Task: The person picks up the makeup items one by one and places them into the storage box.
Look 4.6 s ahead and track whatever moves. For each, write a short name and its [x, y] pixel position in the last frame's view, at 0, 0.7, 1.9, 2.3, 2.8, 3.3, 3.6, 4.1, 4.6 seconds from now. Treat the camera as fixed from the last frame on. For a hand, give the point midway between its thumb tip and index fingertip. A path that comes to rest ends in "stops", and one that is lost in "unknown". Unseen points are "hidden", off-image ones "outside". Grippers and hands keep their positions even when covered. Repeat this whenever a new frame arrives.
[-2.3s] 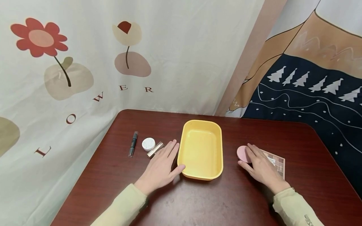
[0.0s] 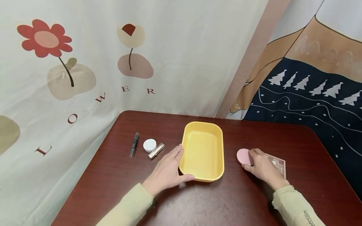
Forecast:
round pink compact: [244, 157] [241, 154] [230, 151] [223, 151] [216, 153] [208, 157] [204, 160] [198, 165] [194, 167]
right hand: [242, 158] [237, 156] [225, 153] [219, 153] [212, 156] [204, 160] [200, 163] [194, 167] [190, 168]

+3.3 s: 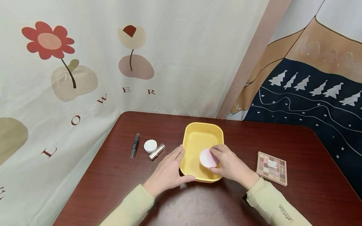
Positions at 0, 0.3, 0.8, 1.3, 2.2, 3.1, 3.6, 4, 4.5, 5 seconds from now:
round pink compact: [209, 158] [205, 161] [199, 165] [195, 167] stops
right hand: [205, 160] [200, 163] [194, 168] [190, 168] [190, 167] [210, 157] [222, 154] [232, 154] [240, 154] [246, 157]

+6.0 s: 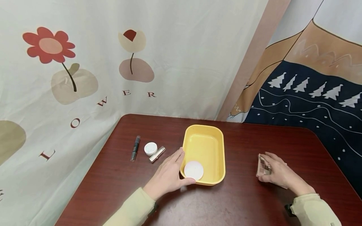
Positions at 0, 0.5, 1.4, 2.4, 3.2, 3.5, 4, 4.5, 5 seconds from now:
eyeshadow palette: [268, 169] [268, 169] [265, 169] [251, 165] [241, 162] [238, 161] [229, 159] [225, 157] [220, 157]
right hand: [255, 167] [257, 168] [255, 167] [242, 163] [232, 159] [229, 158] [220, 156] [216, 155] [211, 155]

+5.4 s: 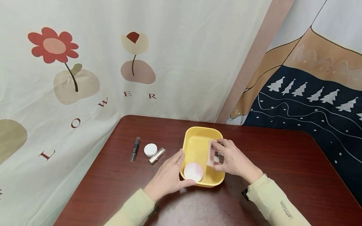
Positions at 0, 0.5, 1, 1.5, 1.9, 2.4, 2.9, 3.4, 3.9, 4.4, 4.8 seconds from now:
eyeshadow palette: [218, 156] [215, 154] [211, 152] [208, 151] [205, 151] [202, 151] [200, 152] [198, 152] stops
right hand: [206, 155] [202, 154] [199, 153] [196, 152] [192, 151] [190, 152] [189, 152] [187, 155] stops

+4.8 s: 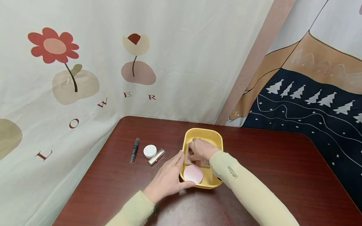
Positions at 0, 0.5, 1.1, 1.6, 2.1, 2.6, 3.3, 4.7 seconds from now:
right hand: [186, 156] [186, 152] [188, 149] [196, 150] [201, 155] [207, 161] [212, 165] [211, 170]

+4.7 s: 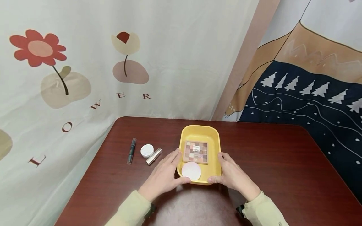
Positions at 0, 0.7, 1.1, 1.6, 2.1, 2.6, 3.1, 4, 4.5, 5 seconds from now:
gold lipstick tube: [154, 156] [154, 156] [156, 154] [157, 155] [157, 157] [157, 158] [159, 159] [166, 157] [172, 155] [180, 158]
left hand: [180, 165] [153, 161] [150, 162] [149, 160] [149, 162] [148, 163] [149, 164] [156, 162] [162, 161] [170, 163]
right hand: [209, 166] [211, 172] [213, 179] stops

